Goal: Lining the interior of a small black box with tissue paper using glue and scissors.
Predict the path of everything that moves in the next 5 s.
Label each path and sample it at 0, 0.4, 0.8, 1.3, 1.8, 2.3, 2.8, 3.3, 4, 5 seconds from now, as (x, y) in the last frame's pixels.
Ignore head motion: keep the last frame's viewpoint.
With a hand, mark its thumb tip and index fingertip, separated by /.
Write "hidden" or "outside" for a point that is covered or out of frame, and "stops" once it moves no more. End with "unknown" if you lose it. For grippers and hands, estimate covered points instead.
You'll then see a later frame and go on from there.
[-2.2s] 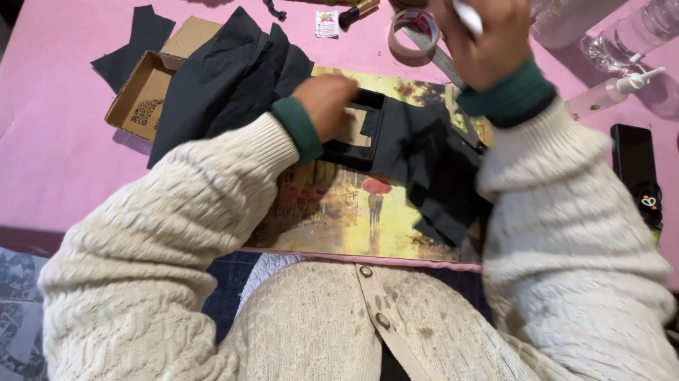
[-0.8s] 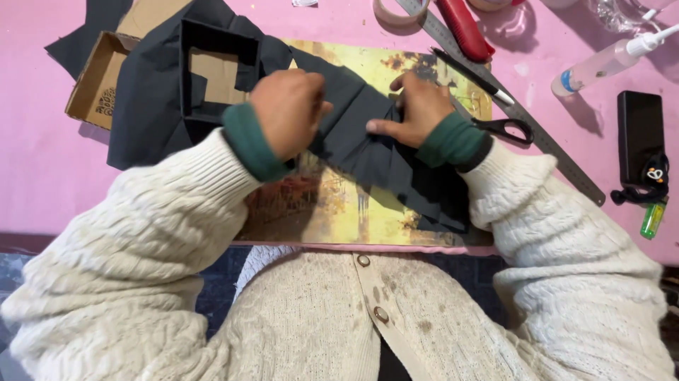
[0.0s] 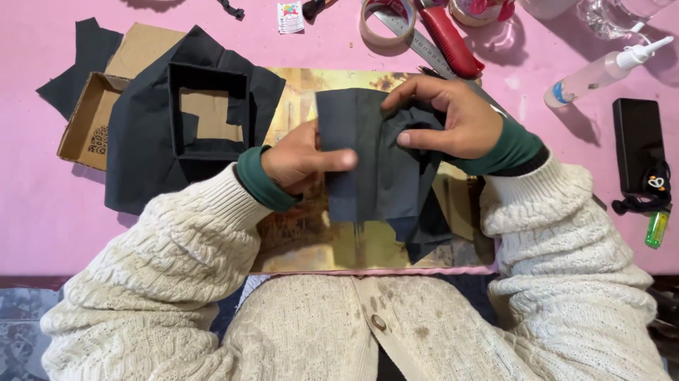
long black tissue paper sheet: (377, 157) (398, 155) (393, 153) (409, 154) (416, 140) (416, 150) (412, 144) (404, 137) (392, 137) (381, 136)
left hand: (350, 163)/(365, 124) (347, 161)/(358, 135) (337, 170)/(355, 139) (350, 179)/(367, 142) (353, 151)/(339, 150) (347, 163)/(359, 150) (362, 171)/(370, 147) (341, 160)/(357, 123) (358, 159)/(357, 126) (361, 153)/(360, 126)
right hand: (404, 142)/(389, 109) (442, 148)/(405, 83) (432, 123)/(409, 70) (457, 121)/(432, 77) (491, 121)/(459, 79) (479, 119)/(456, 83) (466, 110)/(445, 75) (452, 91)/(448, 59) (445, 94)/(445, 56) (515, 173)/(520, 152)

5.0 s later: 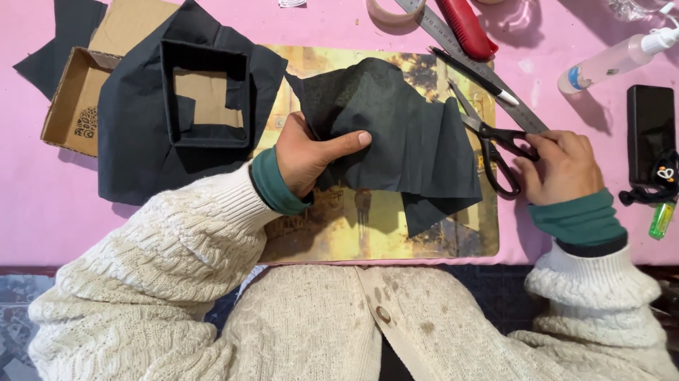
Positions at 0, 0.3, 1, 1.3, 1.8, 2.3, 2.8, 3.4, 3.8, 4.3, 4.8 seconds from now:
black-handled scissors: (486, 133) (494, 137) (446, 259) (397, 228) (387, 203) stops
long black tissue paper sheet: (395, 132) (394, 131) (386, 122) (381, 117) (385, 122) (385, 121) (386, 122) (386, 122) (388, 124) (391, 127) (396, 133)
left hand: (363, 141)/(362, 110) (365, 139)/(362, 115) (356, 123)/(355, 103) (366, 117)/(353, 104) (368, 124)/(356, 111) (365, 121)/(355, 109) (367, 123)/(354, 111) (366, 122)/(353, 111) (370, 128)/(357, 117) (377, 136)/(365, 121) (386, 150)/(371, 130)
right hand: (524, 160)/(530, 138) (529, 176)/(527, 145) (470, 305)/(434, 275) (402, 257)/(380, 257) (380, 235)/(370, 226) (378, 232)/(370, 221) (376, 231)/(370, 221) (368, 227)/(369, 227) (374, 228)/(373, 226) (372, 230)/(374, 228) (376, 225)/(382, 237)

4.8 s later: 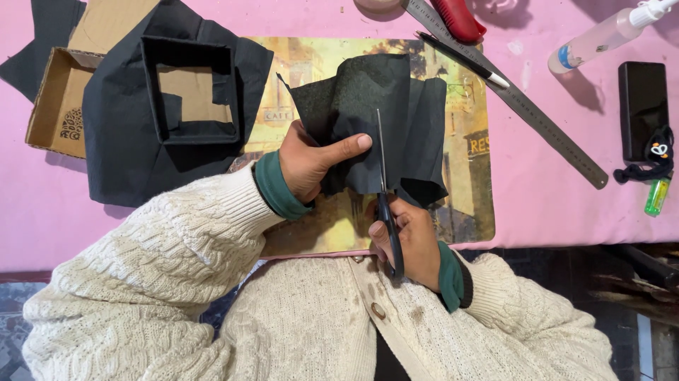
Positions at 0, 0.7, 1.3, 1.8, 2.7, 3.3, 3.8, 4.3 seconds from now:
black-handled scissors: (383, 197) (385, 198) (388, 198) (391, 194) (397, 191) stops
long black tissue paper sheet: (387, 125) (391, 131) (396, 137) (401, 143) (408, 145) (412, 145) stops
left hand: (378, 143)/(362, 122) (382, 152)/(365, 131) (388, 159)/(368, 139) (396, 164)/(366, 142) (398, 173)/(369, 153) (395, 187)/(384, 165) (401, 193)/(387, 163) (401, 189)/(385, 159)
right hand: (370, 219)/(376, 230) (370, 218)/(375, 231) (374, 217)/(364, 208) (378, 215)/(369, 213) (384, 209)/(380, 217) (389, 207)/(379, 210) (391, 207)/(385, 217) (390, 211)/(376, 208)

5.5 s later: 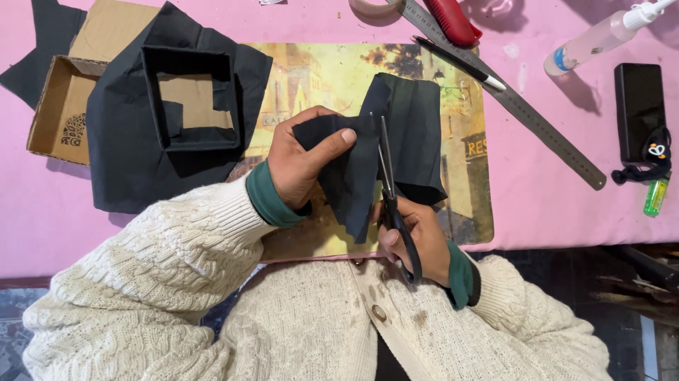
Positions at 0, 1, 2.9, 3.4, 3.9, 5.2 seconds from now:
black-handled scissors: (389, 199) (387, 189) (483, 30) hidden hidden (395, 93)
long black tissue paper sheet: (410, 135) (410, 135) (385, 24) outside outside outside
small black tissue paper piece: (346, 169) (349, 172) (359, 218) (353, 221) (354, 202) (339, 124)
left hand: (356, 135)/(347, 131) (356, 138)/(348, 139) (381, 201)/(388, 183) (390, 191)/(378, 164) (380, 184)/(372, 160) (341, 155)/(347, 122)
right hand: (388, 232)/(375, 221) (375, 216)/(371, 216) (434, 36)/outside outside unknown

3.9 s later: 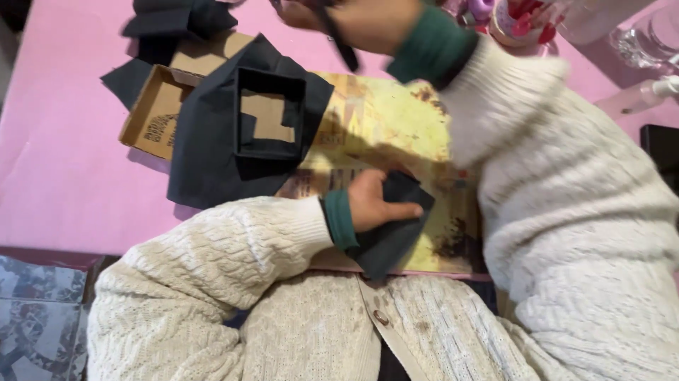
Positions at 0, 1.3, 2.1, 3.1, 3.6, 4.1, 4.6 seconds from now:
black-handled scissors: hidden (449, 135) (493, 119) (538, 115) (551, 115) (576, 108) (547, 146)
small black tissue paper piece: (393, 228) (394, 155) (394, 164) (430, 133) (432, 144) (422, 127) (406, 96)
left hand: (420, 214)/(413, 191) (393, 183)/(399, 155) (351, 154)/(358, 144) (400, 160)/(417, 112) (399, 168)/(426, 120) (393, 158)/(410, 102) (376, 132)/(386, 81)

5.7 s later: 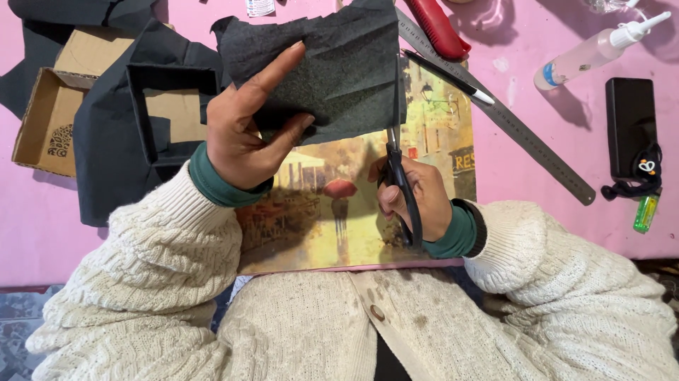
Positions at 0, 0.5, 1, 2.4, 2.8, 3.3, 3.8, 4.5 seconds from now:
black-handled scissors: (395, 155) (392, 155) (400, 154) (410, 153) (411, 152) (413, 150) (415, 148) (421, 157)
small black tissue paper piece: (320, 74) (313, 72) (325, 89) (344, 106) (344, 107) (345, 110) (346, 115) (322, 115)
left hand: (307, 115)/(295, 53) (305, 113)/(289, 51) (315, 127)/(303, 65) (323, 146)/(325, 83) (323, 147)/(323, 85) (326, 147)/(325, 85) (325, 150)/(331, 87) (305, 131)/(315, 98)
right hand: (387, 189)/(374, 186) (377, 189)/(377, 195) (395, 188)/(376, 184) (395, 185)/(383, 183) (396, 183)/(384, 183) (394, 180)/(386, 181) (393, 180)/(389, 181) (427, 206)/(407, 190)

